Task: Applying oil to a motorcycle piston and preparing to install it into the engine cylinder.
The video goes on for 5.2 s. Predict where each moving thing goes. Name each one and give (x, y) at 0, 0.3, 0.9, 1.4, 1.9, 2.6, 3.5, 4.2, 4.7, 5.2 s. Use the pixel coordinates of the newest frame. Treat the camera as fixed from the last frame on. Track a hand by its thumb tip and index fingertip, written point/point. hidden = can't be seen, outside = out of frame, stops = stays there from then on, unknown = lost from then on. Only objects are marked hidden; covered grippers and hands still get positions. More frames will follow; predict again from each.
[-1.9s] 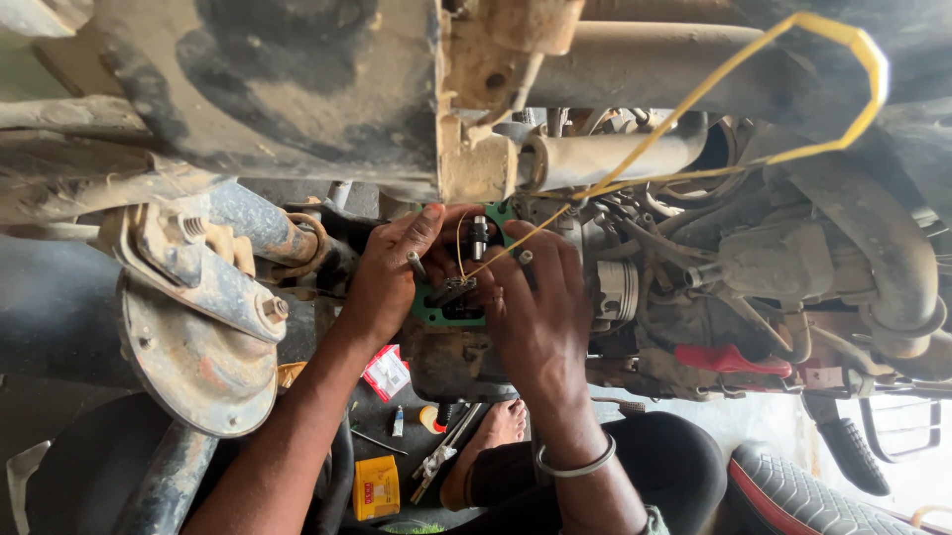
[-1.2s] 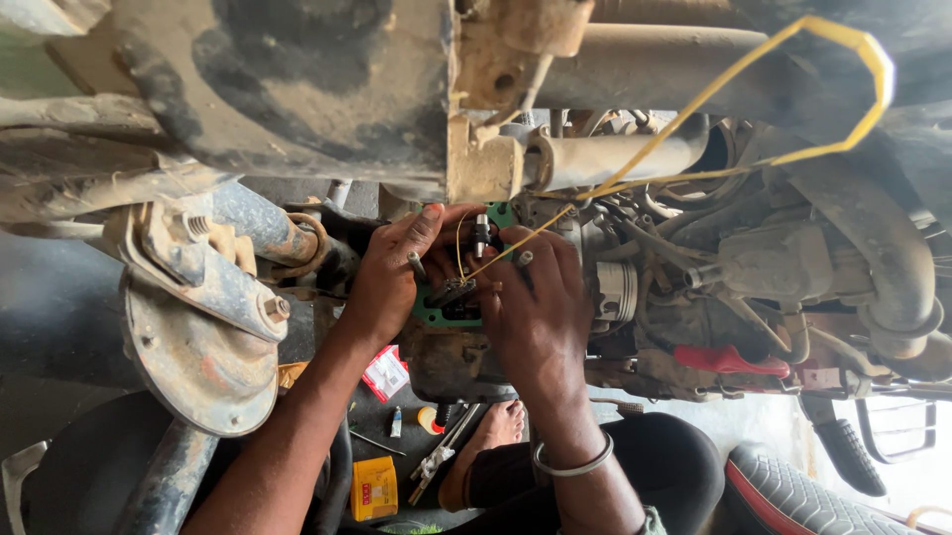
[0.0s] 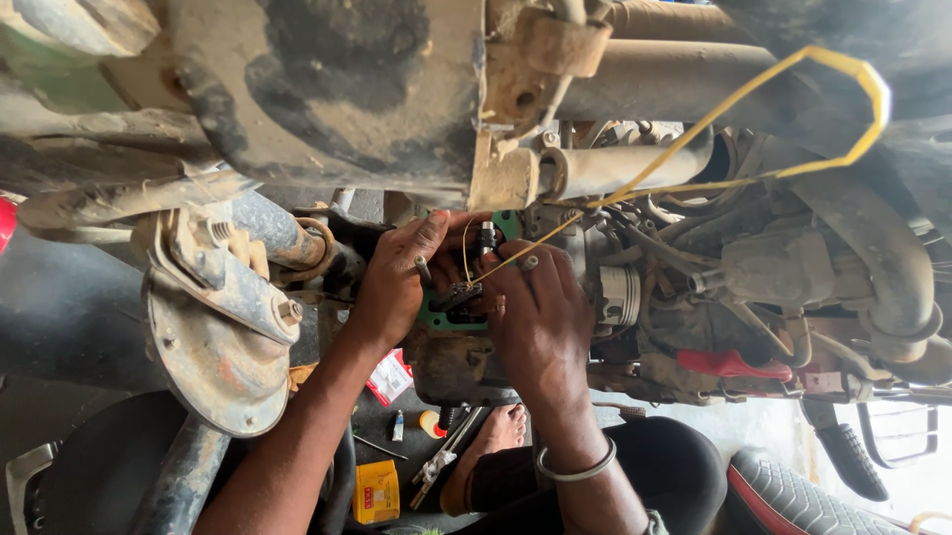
left hand: (436, 213)/(483, 219) (431, 210)/(485, 221) (421, 270)/(439, 253) (425, 255)/(442, 245) (440, 221)/(486, 230) (437, 217)/(480, 224) (437, 211)/(490, 217) (437, 215)/(487, 221) (439, 217)/(489, 227) (440, 223)/(480, 228)

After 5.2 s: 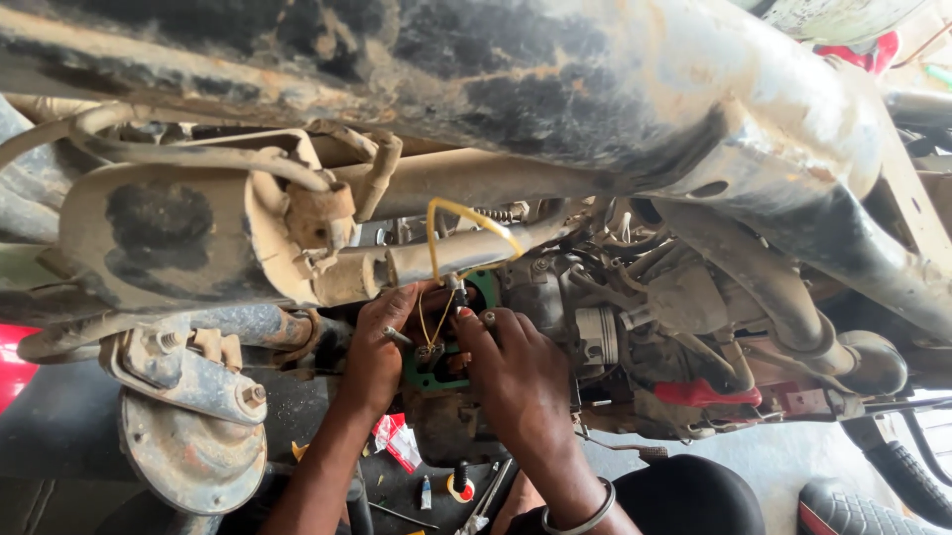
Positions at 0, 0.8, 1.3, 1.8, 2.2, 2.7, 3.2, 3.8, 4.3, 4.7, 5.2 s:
steel piston pin: (460, 299) (463, 300) (461, 300) (460, 301) (460, 302) (457, 302) (457, 301) (447, 318) (454, 304) (447, 310) (449, 311)
left hand: (404, 285)/(447, 282) (408, 286)/(442, 293) (407, 286)/(444, 296) (406, 286)/(443, 294) (408, 288)/(443, 297) (406, 289)/(443, 300) (404, 289)/(441, 296) (404, 289)/(434, 295) (404, 290)/(438, 299) (406, 290)/(438, 300) (404, 290)/(436, 292)
right hand: (472, 346)/(462, 315) (484, 347)/(468, 310) (466, 320)/(498, 307) (466, 317)/(495, 291) (464, 324)/(486, 280) (461, 323)/(485, 282) (458, 325)/(476, 285) stops

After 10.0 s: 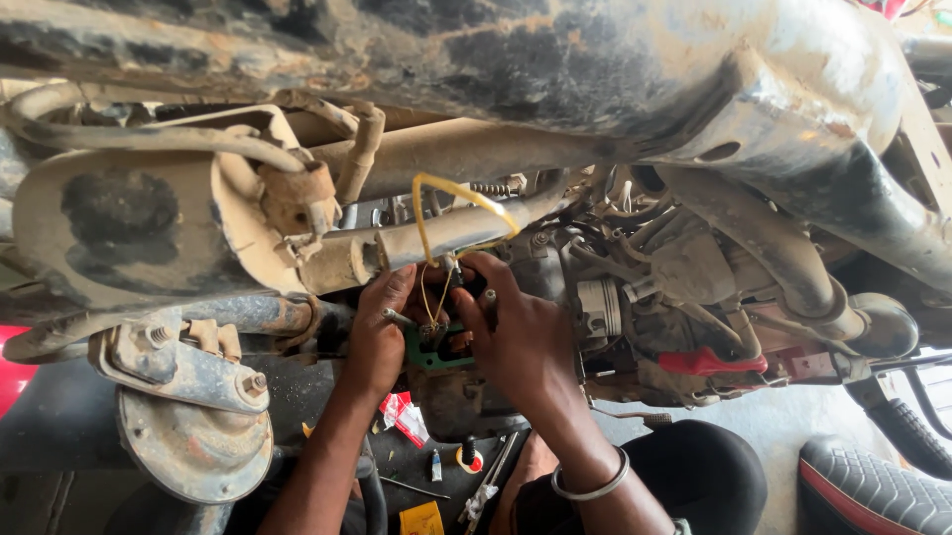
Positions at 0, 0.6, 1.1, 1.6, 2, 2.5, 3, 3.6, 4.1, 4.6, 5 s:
steel piston pin: (455, 279) (445, 296) (446, 302) (459, 296) (460, 296) (454, 300) (449, 305) (454, 299) (469, 313) (484, 523) hidden
right hand: (462, 298)/(473, 256) (452, 311)/(466, 263) (453, 323)/(464, 264) (465, 316)/(510, 280) (476, 324)/(474, 307) (468, 335)/(469, 305) (454, 333)/(448, 318) (452, 314)/(436, 318) (465, 332)/(458, 347) outside/(530, 512) (420, 488)/(424, 485)

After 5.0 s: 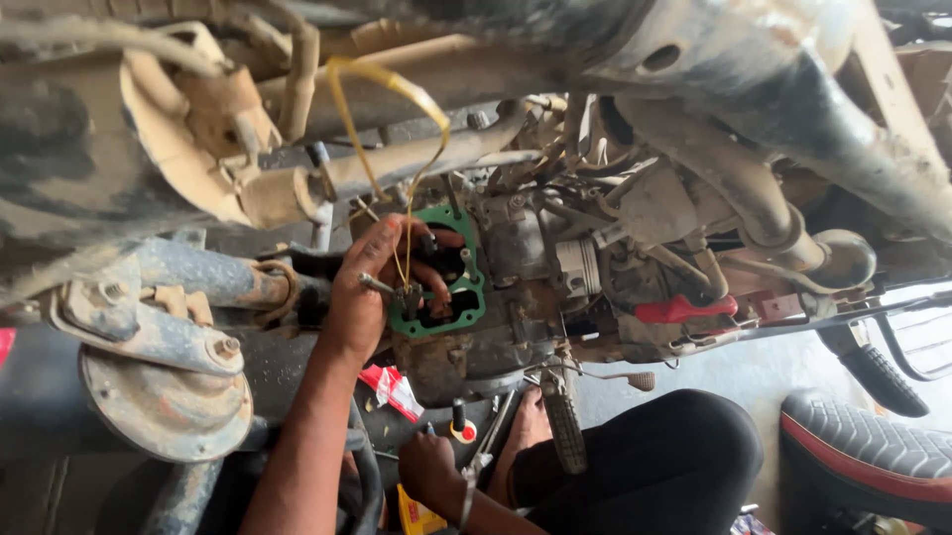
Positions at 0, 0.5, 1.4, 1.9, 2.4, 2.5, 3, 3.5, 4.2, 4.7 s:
silver piston: (579, 267) (579, 267) (579, 267) (579, 267) (579, 267) (579, 267) (579, 267) hidden hidden (497, 237)
left hand: (388, 222)/(431, 238) (384, 232)/(429, 246) (388, 231)/(430, 229) (373, 227)/(423, 235) (366, 230)/(421, 239) (370, 229)/(426, 239) (384, 228)/(437, 230) (376, 225)/(434, 232) stops
right hand: (420, 464)/(424, 461) (408, 447)/(416, 450) (518, 442)/(505, 421) (401, 438)/(412, 444) (422, 407)/(427, 405) (420, 425)/(424, 422) (499, 506)/(477, 483) (558, 311)/(553, 246) (556, 298)/(528, 235) (492, 282)/(495, 212)

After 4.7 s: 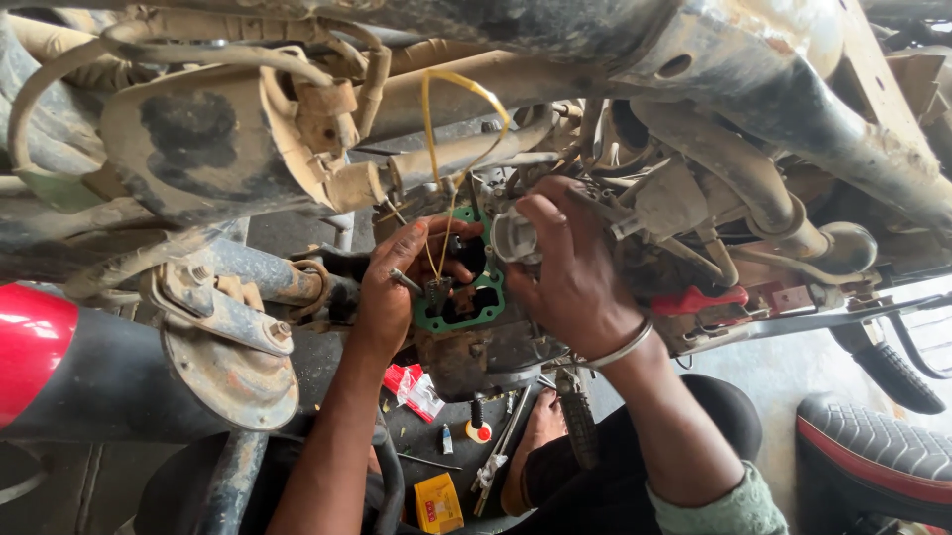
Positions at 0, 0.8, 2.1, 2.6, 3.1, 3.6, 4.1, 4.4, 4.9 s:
silver piston: (516, 236) hidden (543, 309) (557, 335) (487, 302) (497, 306) (519, 314) (536, 325) (565, 356)
small oil bottle with red cap: (479, 431) (479, 431) (479, 431) (479, 431) (479, 431) (473, 450) (467, 468) (464, 479) (696, 436)
left hand: (412, 222)/(461, 226) (430, 228)/(458, 203) (513, 382)/(483, 306) (551, 394)/(556, 332) (521, 382)/(454, 285) (520, 383)/(463, 290) (516, 391)/(474, 273) (514, 381)/(521, 282) (561, 408)/(574, 323)
right hand: (517, 272)/(524, 205) (485, 249)/(460, 212) (507, 351)/(624, 310) (528, 404)/(621, 320) (483, 505)/(486, 499) (465, 418)/(482, 402) (430, 459)/(449, 441) (460, 507)/(482, 484) (716, 504)/(629, 441)

